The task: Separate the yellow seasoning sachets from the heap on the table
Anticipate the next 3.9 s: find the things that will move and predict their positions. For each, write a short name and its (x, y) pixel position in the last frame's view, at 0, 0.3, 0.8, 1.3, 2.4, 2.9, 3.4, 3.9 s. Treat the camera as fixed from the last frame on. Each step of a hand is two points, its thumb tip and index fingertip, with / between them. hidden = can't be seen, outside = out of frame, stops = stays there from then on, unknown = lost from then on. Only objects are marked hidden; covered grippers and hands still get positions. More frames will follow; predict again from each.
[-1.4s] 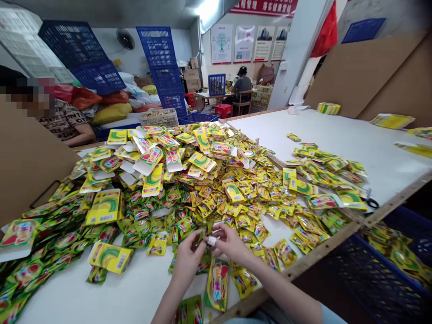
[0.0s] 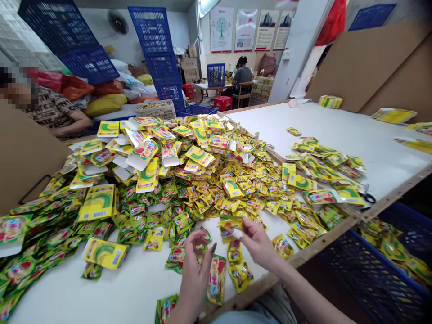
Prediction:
yellow printed carton: (216, 279) (221, 273) (222, 266) (223, 272) (230, 292) hidden hidden hidden
yellow and green sachet pair: (231, 228) (243, 231) (242, 234) (227, 246) hidden hidden hidden hidden
left hand: (212, 246)/(206, 233) (220, 265)/(211, 256) (224, 266)/(217, 251) (238, 285)/(230, 275) (246, 307)/(240, 273) (204, 270)/(201, 247) (209, 254)/(213, 254) (210, 253)/(211, 245)
right hand: (231, 230)/(230, 231) (244, 234)/(245, 235) (241, 236)/(245, 230) (239, 248)/(232, 241) unknown

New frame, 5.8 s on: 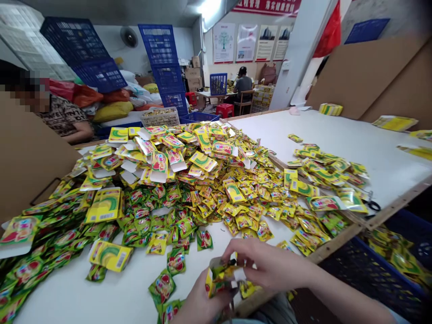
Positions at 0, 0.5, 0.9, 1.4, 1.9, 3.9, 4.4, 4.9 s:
yellow printed carton: (217, 281) (228, 289) hidden hidden hidden hidden hidden hidden
yellow printed carton: (234, 193) (234, 193) (234, 193) (234, 193) (234, 193) (225, 264) (248, 270) (256, 280)
yellow and green sachet pair: hidden hidden hidden (236, 224) (222, 239) (236, 251) (250, 258) hidden
left hand: (235, 291)/(233, 276) (239, 316)/(237, 255) (212, 251)/(211, 233) (204, 238)/(205, 227) (221, 246)/(218, 228) (243, 278)/(239, 251) (264, 301)/(261, 265) (276, 311)/(259, 248)
right hand: (244, 269)/(223, 270) (243, 301)/(229, 312) (299, 205)/(292, 192) (244, 221)/(239, 222) (225, 245)/(223, 229) (250, 256)/(232, 249) (268, 257)/(255, 260) (271, 287)/(261, 290)

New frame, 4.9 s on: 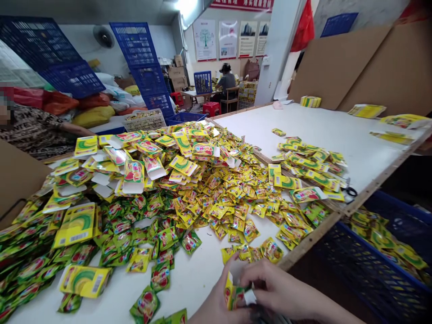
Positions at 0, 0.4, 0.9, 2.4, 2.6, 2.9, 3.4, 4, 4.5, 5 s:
yellow printed carton: (236, 290) (321, 148) hidden hidden hidden hidden hidden hidden hidden hidden
yellow printed carton: hidden hidden hidden (200, 293) (200, 292) (209, 305) (221, 299) hidden hidden hidden
yellow and green sachet pair: hidden hidden (213, 233) (219, 239) (205, 265) (216, 289) hidden hidden hidden hidden
yellow and green sachet pair: hidden hidden hidden hidden hidden hidden hidden hidden (200, 245) (204, 261)
left hand: (255, 322)/(242, 252) (195, 250)/(196, 237) (192, 245)/(190, 230) (210, 275)/(212, 265) (217, 311)/(214, 298) outside/(224, 294) outside/(246, 304) (174, 249)/(174, 236) (185, 247)/(185, 249) (193, 264)/(197, 275)
right hand: (253, 293)/(243, 298) (272, 208)/(266, 199) (234, 227)/(236, 231) (216, 242)/(219, 236) (206, 267)/(204, 268) (231, 289)/(208, 291) (241, 298)/(224, 310) (237, 214)/(232, 199) (213, 232)/(214, 235) (211, 247)/(214, 246)

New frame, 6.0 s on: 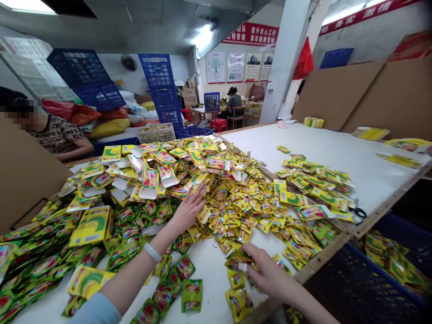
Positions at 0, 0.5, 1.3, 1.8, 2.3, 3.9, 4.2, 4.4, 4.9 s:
yellow printed carton: (202, 212) (210, 288) (229, 294) hidden hidden hidden hidden hidden hidden
yellow printed carton: hidden hidden hidden hidden hidden (195, 275) (205, 290) (211, 300) (224, 304)
yellow and green sachet pair: (238, 259) (211, 249) hidden hidden hidden hidden hidden hidden hidden
yellow and green sachet pair: hidden hidden hidden hidden (205, 253) (232, 239) (208, 271) (212, 286) (225, 292)
left hand: (198, 213)/(209, 203) (233, 283)/(223, 280) outside/(233, 260) (184, 269)/(188, 256) (193, 253)/(195, 244) (209, 270)/(209, 266) unknown
right hand: (248, 263)/(237, 254) (218, 249)/(214, 246) (255, 286)/(237, 294) (245, 251)/(239, 246) (213, 248)/(214, 251) (233, 235)/(232, 232) (223, 264)/(205, 266) (233, 282)/(212, 292) (241, 285)/(226, 289)

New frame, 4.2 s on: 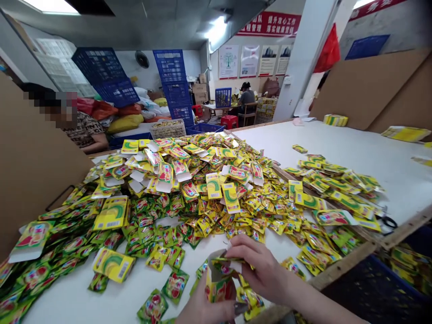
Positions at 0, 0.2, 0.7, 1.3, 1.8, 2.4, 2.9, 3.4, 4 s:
yellow printed carton: (219, 284) (225, 295) (238, 300) (246, 304) hidden hidden hidden hidden hidden
yellow and green sachet pair: (223, 266) (227, 282) (240, 289) hidden hidden hidden hidden hidden hidden
yellow and green sachet pair: hidden hidden hidden hidden hidden (226, 267) (222, 267) (224, 268) (235, 264)
right hand: (238, 262)/(221, 261) (248, 280)/(227, 288) (256, 285)/(241, 286) (259, 293)/(256, 301) (263, 264)/(253, 251) (240, 263)/(233, 249) (245, 286)/(231, 271) (236, 273)/(231, 267) (240, 264)/(236, 250)

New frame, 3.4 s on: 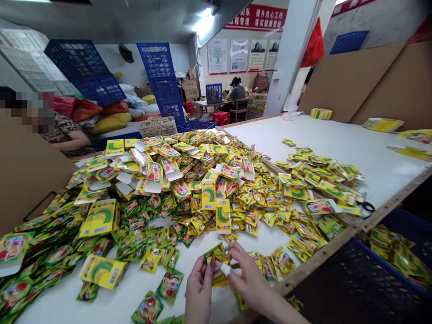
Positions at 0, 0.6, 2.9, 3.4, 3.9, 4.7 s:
yellow printed carton: (208, 195) (208, 195) (249, 286) hidden hidden hidden
yellow printed carton: (223, 216) (223, 216) (223, 216) (223, 216) (223, 216) (215, 231)
yellow and green sachet pair: (218, 265) (228, 260) hidden hidden hidden hidden
yellow and green sachet pair: hidden hidden hidden hidden (219, 277) (244, 266)
left hand: (213, 262)/(214, 257) (227, 262)/(230, 260) (261, 318)/(247, 260) (204, 287)/(196, 284) (206, 268)/(213, 262) (228, 232)/(207, 217)
right hand: (229, 269)/(224, 263) (233, 260)/(229, 246) (266, 285)/(262, 296) (266, 248)/(257, 241) (238, 280)/(227, 277) (251, 272)/(241, 266)

